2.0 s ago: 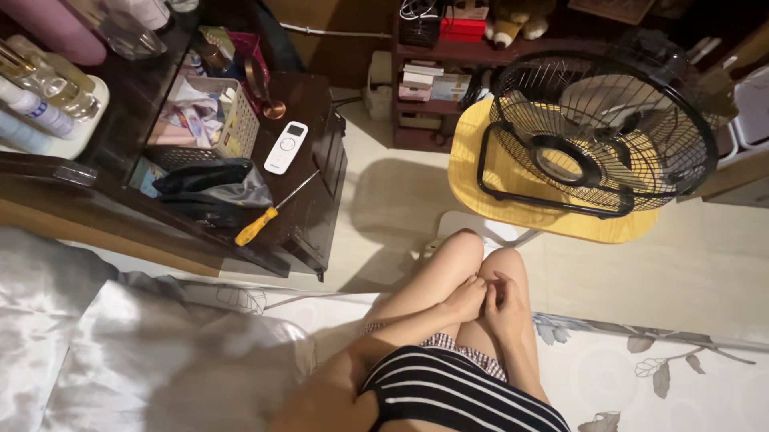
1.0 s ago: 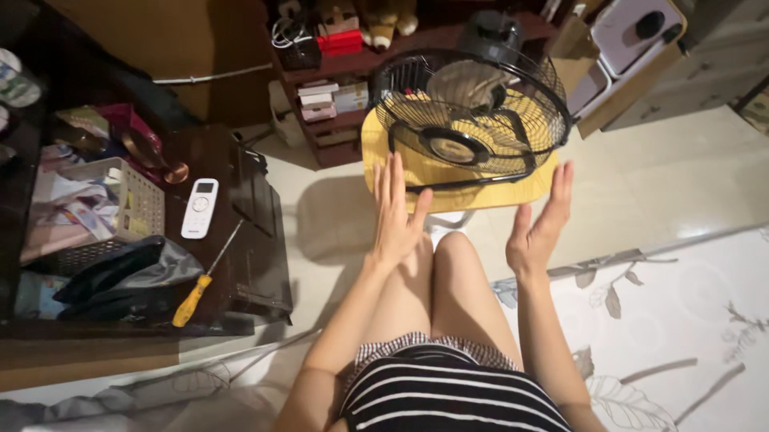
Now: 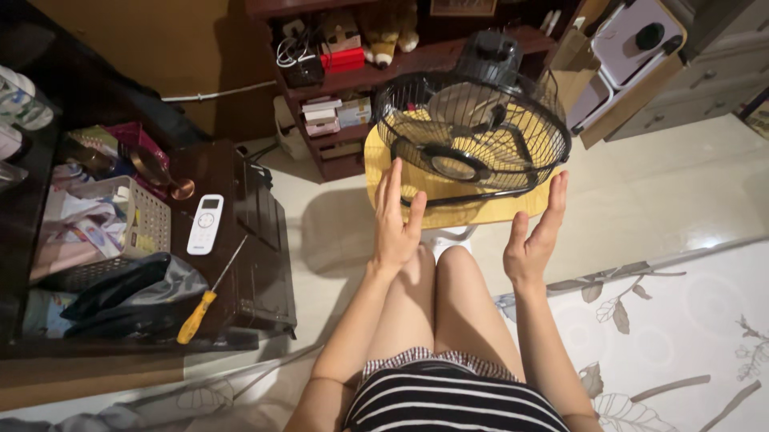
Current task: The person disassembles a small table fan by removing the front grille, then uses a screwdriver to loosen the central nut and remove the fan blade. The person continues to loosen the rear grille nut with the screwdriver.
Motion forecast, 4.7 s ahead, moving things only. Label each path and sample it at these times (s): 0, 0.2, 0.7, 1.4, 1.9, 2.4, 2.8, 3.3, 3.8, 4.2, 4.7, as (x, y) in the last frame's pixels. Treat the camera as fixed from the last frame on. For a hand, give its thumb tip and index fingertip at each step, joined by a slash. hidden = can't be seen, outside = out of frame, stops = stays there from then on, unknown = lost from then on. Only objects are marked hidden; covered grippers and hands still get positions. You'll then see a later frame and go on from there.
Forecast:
black table fan: (471, 126) (471, 126) (471, 126) (471, 126) (449, 128) (452, 128) (448, 125) (453, 118) (454, 117) (453, 118) (455, 124)
left hand: (422, 196)/(397, 163) (423, 193)/(398, 161) (417, 185)/(398, 157) (437, 108)/(428, 84) (548, 152)/(557, 132) (556, 157)/(558, 148) (557, 157)/(563, 143) (557, 160)/(557, 141) (560, 151)/(561, 137) (560, 150)/(561, 136) (557, 158)/(567, 133)
right hand: (521, 210)/(558, 178) (513, 210)/(552, 179) (510, 207)/(550, 176) (564, 163)/(562, 155) (551, 165)/(554, 156) (552, 162)/(554, 158) (551, 162)/(552, 155) (557, 158)/(555, 156) (557, 154)/(554, 178) (552, 155)/(549, 177) (551, 169)/(559, 156)

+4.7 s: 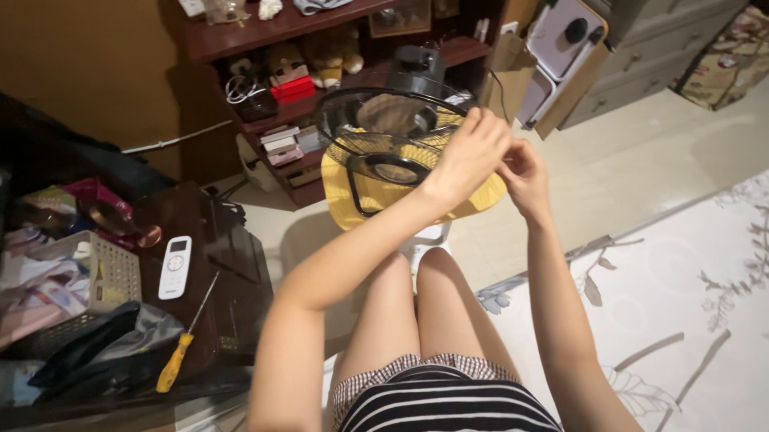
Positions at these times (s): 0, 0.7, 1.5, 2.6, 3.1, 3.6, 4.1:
left hand: (493, 149)/(496, 125) (492, 151)/(497, 136) (483, 154)/(488, 142) (487, 161)/(490, 151) (456, 171)/(456, 150) (306, 120)/(316, 110) (324, 111)/(335, 113)
right hand: (493, 160)/(498, 147) (491, 160)/(498, 151) (486, 163)/(496, 157) (493, 156)/(498, 157) (498, 160)/(482, 161) (500, 155)/(498, 157) (451, 147)/(480, 118)

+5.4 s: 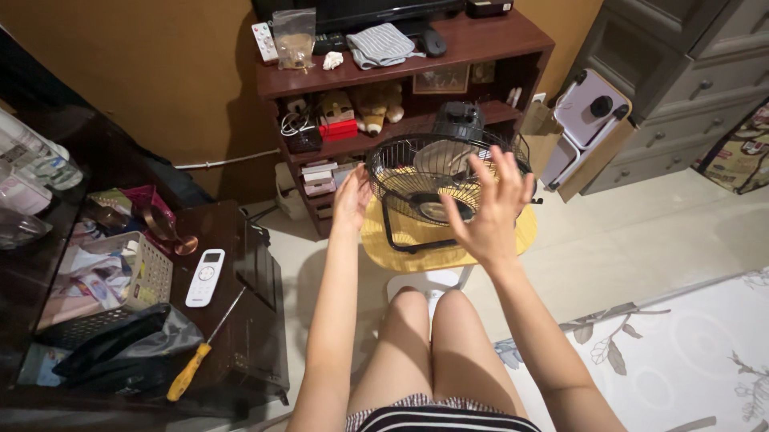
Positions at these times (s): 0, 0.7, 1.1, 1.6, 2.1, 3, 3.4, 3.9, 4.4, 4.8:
left hand: (358, 171)/(363, 167) (462, 153)/(455, 136) (430, 151)/(430, 139) (371, 191)/(376, 183) (363, 180)/(367, 171) (365, 176)/(378, 177) (375, 179)/(369, 167) (494, 157)/(492, 147) (493, 154)/(490, 147) (497, 152)/(495, 146)
right hand: (445, 196)/(475, 157) (515, 204)/(538, 184) (531, 219)/(549, 203) (527, 219)/(540, 202) (511, 226)/(540, 201) (525, 217)/(540, 201) (502, 213)/(482, 215) (492, 163)/(482, 159) (481, 160)/(471, 156) (476, 158)/(467, 154)

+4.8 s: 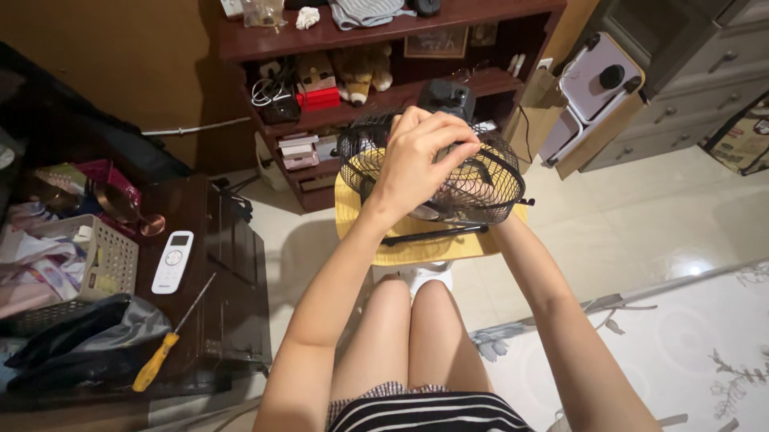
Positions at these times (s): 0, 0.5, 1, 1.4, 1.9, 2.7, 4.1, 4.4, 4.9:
left hand: (475, 150)/(473, 142) (476, 145)/(472, 137) (476, 144)/(473, 133) (479, 145)/(478, 135) (472, 143)/(470, 132) (321, 127)/(308, 110) (326, 143)/(328, 134) (321, 149)/(322, 135) (436, 145)/(418, 112)
right hand: (461, 141)/(450, 137) (458, 135)/(448, 132) (458, 135)/(450, 133) (457, 148)/(453, 148) (440, 137)/(426, 133) (540, 198)/(539, 187) (519, 207)/(527, 198) (493, 216)/(485, 210) (459, 187)/(450, 184)

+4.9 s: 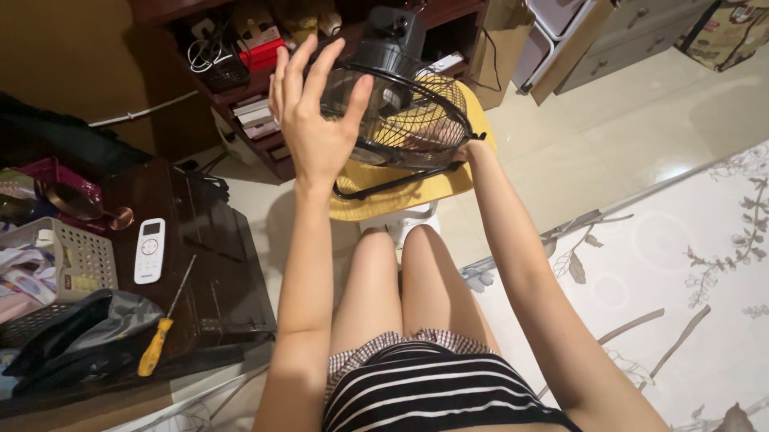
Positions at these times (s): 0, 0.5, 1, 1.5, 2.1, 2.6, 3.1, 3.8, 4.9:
black table fan: (382, 106) (387, 97) (387, 90) (383, 90) (382, 90) (382, 93) stops
left hand: (366, 80)/(339, 45) (376, 72)/(348, 43) (373, 57)/(347, 34) (367, 52)/(343, 34) (368, 49)/(342, 32) (358, 45)/(342, 32) (349, 45)/(338, 30) (351, 58)/(300, 25) (366, 74)/(298, 18)
right hand: (422, 128)/(413, 127) (412, 103)/(399, 101) (404, 103)/(389, 104) (403, 98)/(386, 102) (395, 86)/(377, 95) (403, 93)/(385, 105) (402, 96)/(385, 112) (425, 129)/(414, 132) (441, 163)/(432, 169)

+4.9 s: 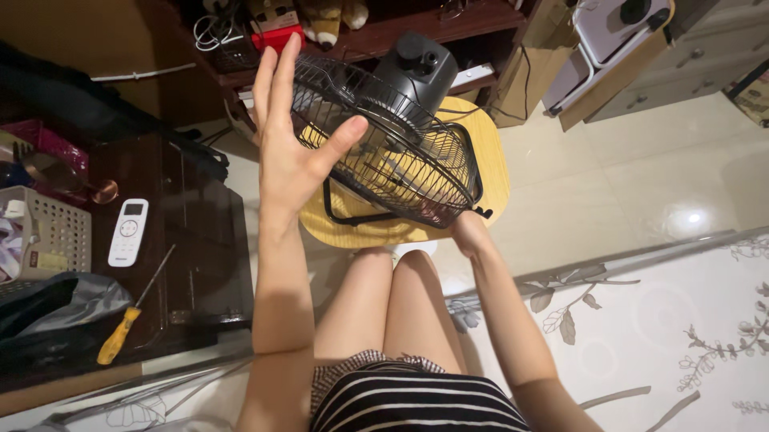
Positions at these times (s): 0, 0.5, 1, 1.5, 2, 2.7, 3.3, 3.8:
left hand: (363, 127)/(290, 50) (348, 133)/(283, 53) (347, 140)/(296, 60) (355, 122)/(304, 63) (351, 121)/(298, 62) (442, 170)/(435, 156) (446, 194)/(445, 176) (460, 199)/(474, 187)
right hand: (447, 202)/(437, 205) (433, 168)/(422, 173) (384, 110)/(369, 114) (387, 119)/(372, 121) (417, 170)/(407, 170) (431, 176)/(421, 162) (421, 154)/(408, 140) (419, 152)/(405, 136)

